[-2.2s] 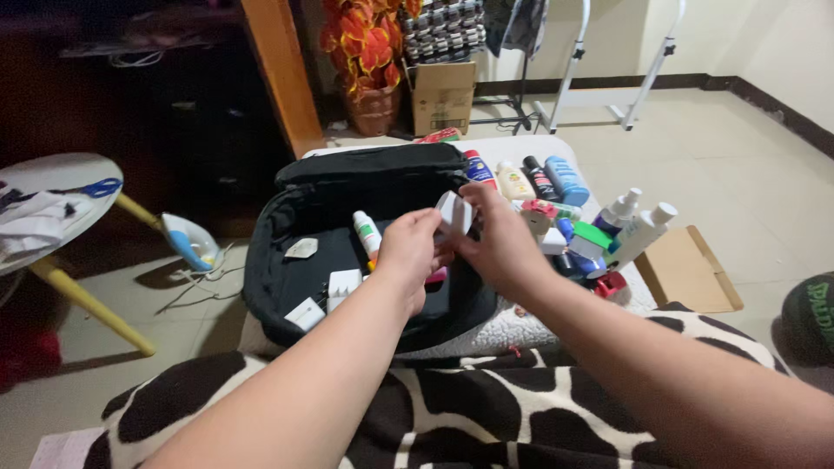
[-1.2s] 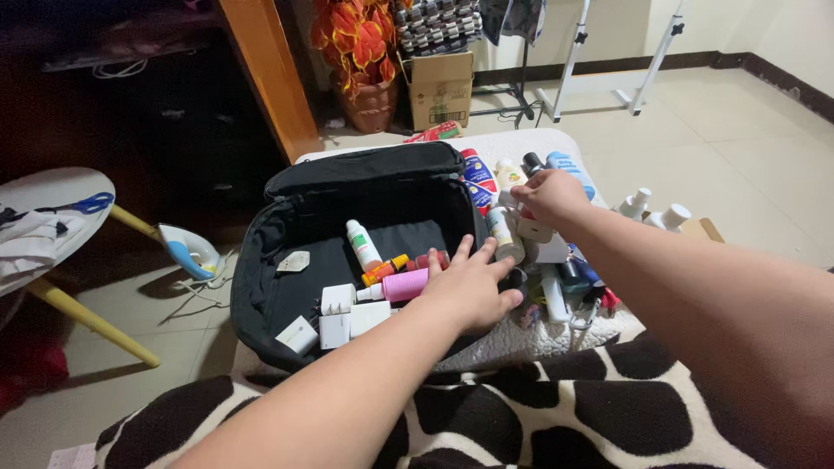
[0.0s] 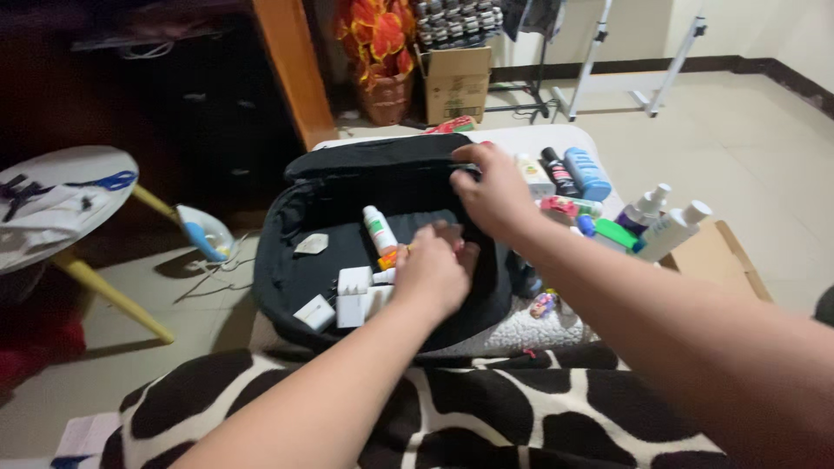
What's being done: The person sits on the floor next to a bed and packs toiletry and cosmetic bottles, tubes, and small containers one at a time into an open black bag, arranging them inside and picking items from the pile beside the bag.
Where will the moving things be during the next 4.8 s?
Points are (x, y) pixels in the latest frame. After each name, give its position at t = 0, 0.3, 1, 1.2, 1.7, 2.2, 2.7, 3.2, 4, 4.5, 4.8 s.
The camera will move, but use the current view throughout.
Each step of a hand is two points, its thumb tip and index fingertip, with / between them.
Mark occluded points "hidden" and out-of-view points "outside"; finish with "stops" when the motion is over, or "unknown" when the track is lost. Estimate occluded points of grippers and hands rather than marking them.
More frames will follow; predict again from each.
white rectangular power adapter: (378, 301) hidden hidden hidden hidden (403, 267) (431, 223) (511, 168) (519, 185) (517, 190) (515, 181)
left hand: (471, 250)/(455, 226) (391, 280)/(391, 255) (396, 294)/(387, 275) (391, 291)/(378, 274) (385, 288)/(376, 284) (395, 257)/(407, 266) (412, 215)/(416, 209) (505, 190)/(501, 177) (534, 289)/(525, 242) (534, 291)/(529, 244) (531, 288)/(525, 237)
right hand: (457, 176)/(460, 157) (407, 263)/(405, 253) (412, 304)/(413, 299) (408, 302)/(404, 293) (391, 300)/(402, 301) (412, 265)/(418, 254) (447, 234)/(450, 214) (521, 174)/(534, 152) (523, 189)/(518, 178) (528, 186)/(527, 167) (684, 207)/(712, 201)

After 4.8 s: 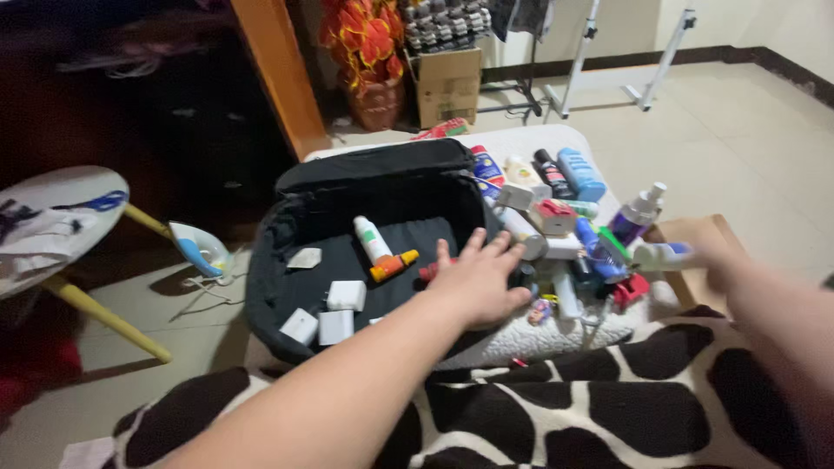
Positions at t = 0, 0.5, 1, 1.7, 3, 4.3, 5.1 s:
tall white bottle: (662, 255) (679, 265) (683, 264) (665, 225) (679, 205) (529, 132) (533, 145)
purple spray bottle: (635, 218) (635, 218) (635, 218) (635, 218) (612, 173) (508, 148) (500, 140)
left hand: (530, 301)/(521, 248) (534, 291)/(522, 241) (547, 289)/(537, 241) (602, 227)/(593, 188) (611, 158)/(593, 153) (496, 163)/(498, 146) (512, 173)/(509, 162)
right hand: (682, 212)/(710, 204) (664, 260)/(693, 263) (663, 265)/(668, 271) (631, 257)/(633, 228) (654, 226)/(665, 219) (535, 157)/(540, 136) (544, 177)/(545, 151)

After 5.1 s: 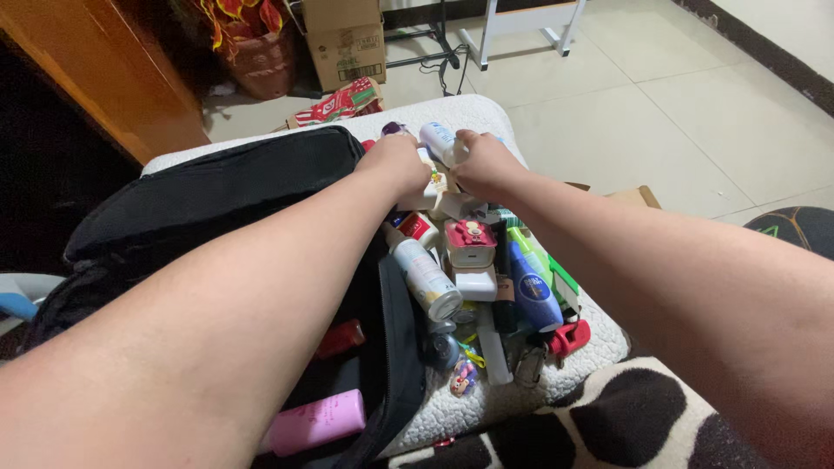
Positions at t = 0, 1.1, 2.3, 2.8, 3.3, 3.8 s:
tall white bottle: (440, 142) (439, 184) stops
purple spray bottle: (396, 134) (388, 182) stops
small red bottle: (339, 340) hidden (302, 307) (424, 230) (477, 253) hidden
left hand: (421, 172)/(416, 154) (247, 384)/(222, 338) (301, 336)/(300, 315) (410, 281)/(423, 247) (462, 282)/(466, 249) (448, 302)/(459, 267)
right hand: (462, 173)/(461, 134) (313, 373)/(292, 320) (280, 332)/(301, 310) (428, 250)/(442, 224) (457, 268)/(467, 252) (443, 288)/(436, 259)

